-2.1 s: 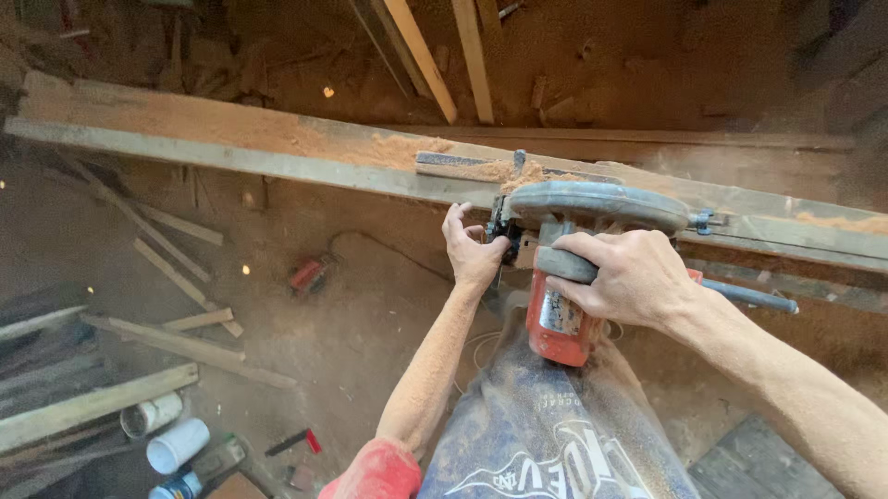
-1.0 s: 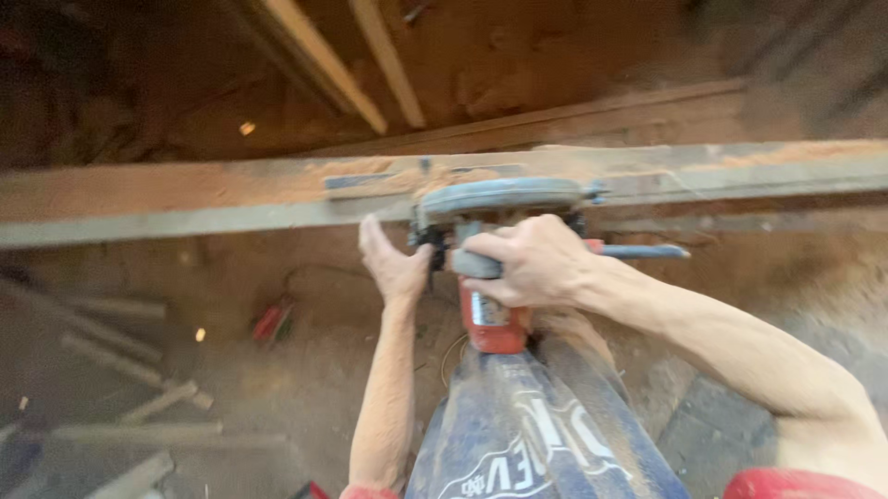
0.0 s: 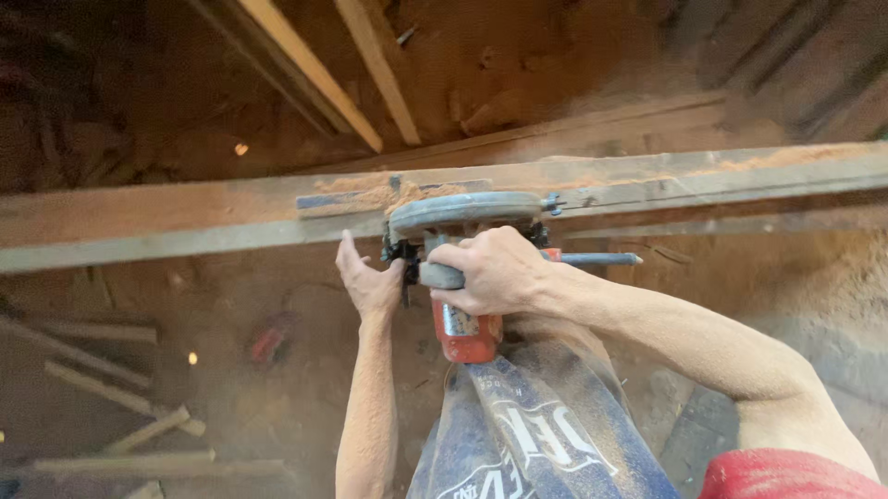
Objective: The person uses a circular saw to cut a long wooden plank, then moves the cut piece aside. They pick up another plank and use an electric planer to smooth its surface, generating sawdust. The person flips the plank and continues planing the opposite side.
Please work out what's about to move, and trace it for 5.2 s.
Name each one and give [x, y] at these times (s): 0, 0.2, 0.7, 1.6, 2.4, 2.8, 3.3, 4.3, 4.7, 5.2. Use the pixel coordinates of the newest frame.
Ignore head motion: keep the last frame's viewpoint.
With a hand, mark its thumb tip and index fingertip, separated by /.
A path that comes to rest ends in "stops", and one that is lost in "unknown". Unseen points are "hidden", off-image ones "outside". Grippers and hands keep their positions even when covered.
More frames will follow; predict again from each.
red and grey circular saw: [465, 252] [462, 255] [446, 264] [402, 267] [369, 269] [355, 268] [347, 273] [344, 280] [346, 276] [322, 273]
left hand: [401, 259]/[345, 230] [398, 261]/[344, 232] [395, 266]/[335, 239] [357, 269]/[303, 240] [327, 274]/[279, 245] [316, 274]/[274, 248] [309, 277]/[275, 252] [302, 284]/[278, 258] [306, 281]/[277, 257] [294, 278]/[261, 254]
right hand: [437, 296]/[438, 264] [432, 304]/[432, 273] [428, 308]/[420, 274] [372, 311]/[367, 276] [328, 318]/[325, 286] [312, 316]/[310, 283] [302, 317]/[298, 283] [280, 320]/[281, 291] [285, 318]/[288, 289] [270, 315]/[267, 284]

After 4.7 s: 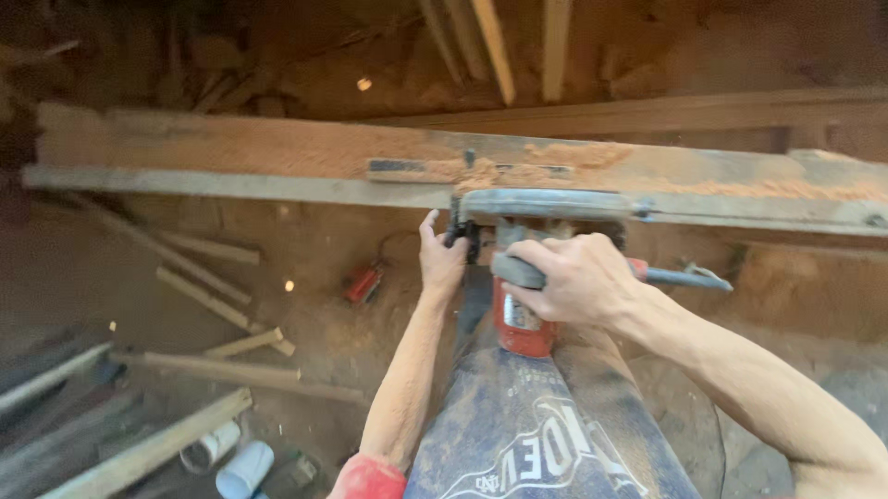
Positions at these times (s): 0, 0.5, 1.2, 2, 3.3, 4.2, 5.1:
red and grey circular saw: [534, 245] [515, 240] [492, 242] [468, 242] [432, 242] [416, 238] [390, 234]
left hand: [463, 241]/[433, 211] [455, 236]/[421, 206] [436, 237]/[409, 208] [412, 237]/[378, 210] [379, 238]/[352, 210] [375, 233]/[356, 206] [348, 219]/[345, 205]
right hand: [508, 288]/[513, 257] [489, 281]/[489, 249] [460, 285]/[461, 248] [423, 287]/[422, 254] [374, 281]/[379, 254] [366, 284]/[366, 251] [455, 198]/[461, 191]

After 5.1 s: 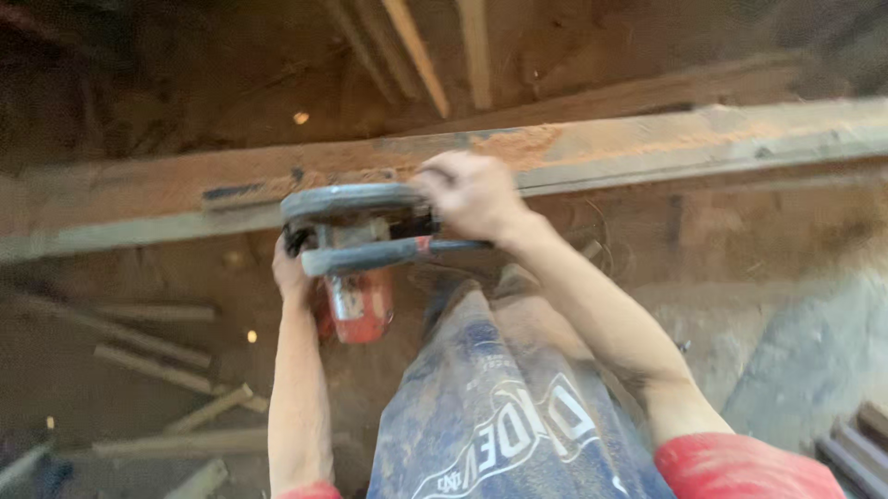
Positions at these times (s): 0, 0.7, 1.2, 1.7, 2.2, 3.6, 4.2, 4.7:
red and grey circular saw: [358, 241] [402, 215] [472, 180] [454, 193] [456, 205] [434, 216] [407, 217] [386, 218]
left hand: [309, 239]/[303, 225] [343, 220]/[323, 206] [402, 191]/[375, 177] [389, 201]/[362, 190] [388, 207]/[364, 196] [381, 224]/[355, 200] [366, 222]/[330, 206] [349, 225]/[316, 204]
right hand: [424, 184]/[428, 179] [516, 187]/[508, 159] [578, 156]/[570, 120] [555, 171]/[549, 134] [557, 170]/[549, 143] [386, 248]/[401, 232] [362, 254]/[373, 227] [341, 257]/[350, 229]

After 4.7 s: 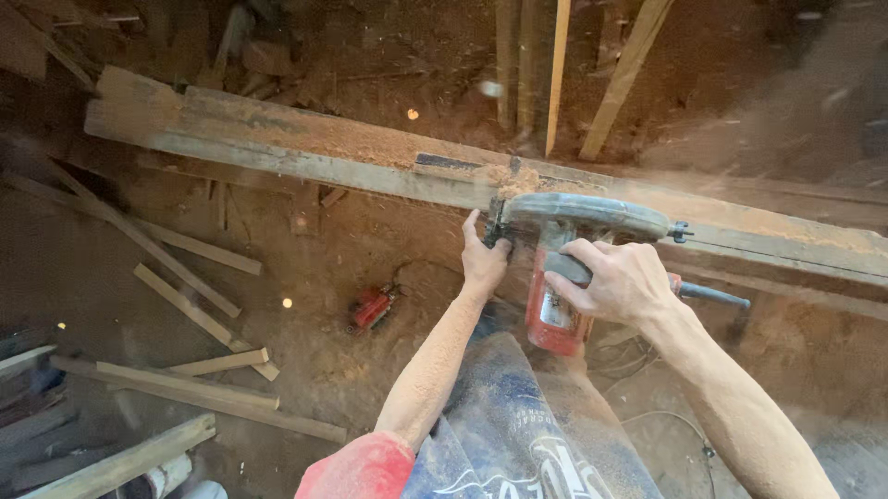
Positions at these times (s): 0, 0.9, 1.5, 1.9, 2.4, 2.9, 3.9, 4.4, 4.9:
red and grey circular saw: [574, 251] [532, 246] [508, 246] [495, 234] [480, 227] [473, 225] [438, 225] [413, 224] [397, 223]
left hand: [505, 242]/[475, 211] [465, 238]/[432, 210] [447, 232]/[422, 199] [440, 228]/[411, 203] [434, 218]/[406, 191] [430, 218]/[407, 192] [388, 220]/[363, 198] [364, 218]/[340, 194] [354, 214]/[333, 182]
right hand: [550, 280]/[567, 255] [498, 270]/[521, 251] [471, 267]/[493, 251] [456, 256]/[473, 232] [444, 247]/[460, 222] [437, 247]/[452, 222] [378, 246]/[400, 226] [354, 242]/[378, 224] [337, 235]/[362, 220]

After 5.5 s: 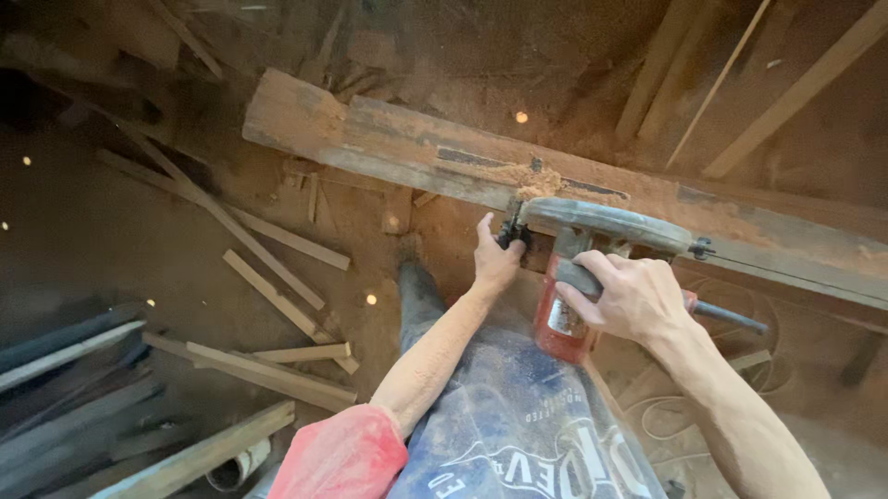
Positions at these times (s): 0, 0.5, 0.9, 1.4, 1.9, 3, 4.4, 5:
red and grey circular saw: [586, 258] [562, 255] [543, 251] [512, 243] [495, 238] [439, 222] [361, 205] [339, 196]
left hand: [518, 243]/[486, 215] [495, 240]/[465, 211] [479, 238]/[450, 209] [452, 231]/[429, 201] [435, 229]/[410, 199] [394, 218]/[370, 190] [325, 197]/[311, 171] [301, 191]/[284, 169]
right hand: [562, 290]/[580, 262] [530, 283]/[549, 261] [507, 276]/[528, 255] [470, 267]/[495, 252] [448, 256]/[470, 241] [388, 244]/[406, 226] [294, 223]/[316, 209] [259, 211]/[285, 199]

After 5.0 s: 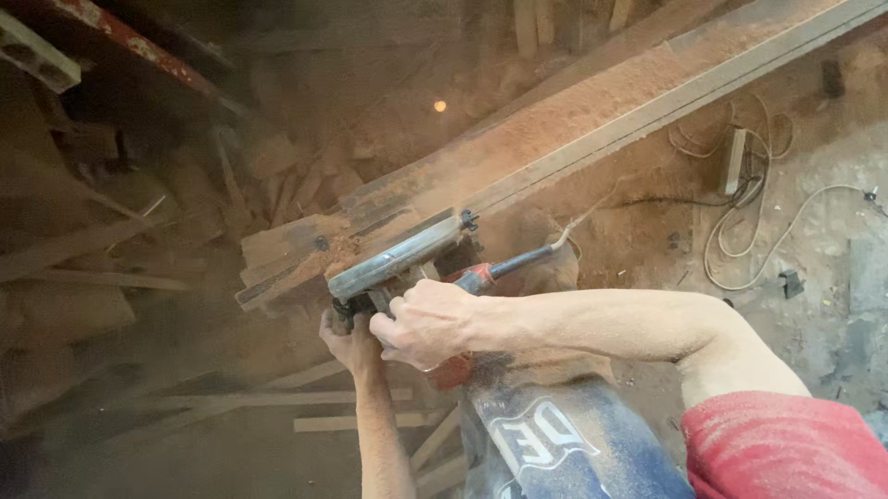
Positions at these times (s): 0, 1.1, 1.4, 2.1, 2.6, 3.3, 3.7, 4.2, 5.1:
red and grey circular saw: [411, 288] [434, 331] [526, 347] [598, 358] [650, 441] [601, 429] [518, 394] [531, 391] [537, 387]
left hand: [359, 314]/[326, 309] [380, 387]/[338, 407] [476, 399]/[445, 426] [565, 389]/[542, 399] [691, 451]/[679, 452] [670, 454]/[660, 458] [667, 422]/[659, 424] [614, 408]/[608, 409] [628, 420]/[623, 419]
right hand: [390, 360]/[399, 329] [498, 391]/[465, 339] [612, 414]/[557, 367] [686, 415]/[634, 405] [679, 450]/[642, 433] [631, 441]/[615, 435] [553, 414]/[541, 410] [564, 417]/[553, 412] [589, 380]/[579, 383]

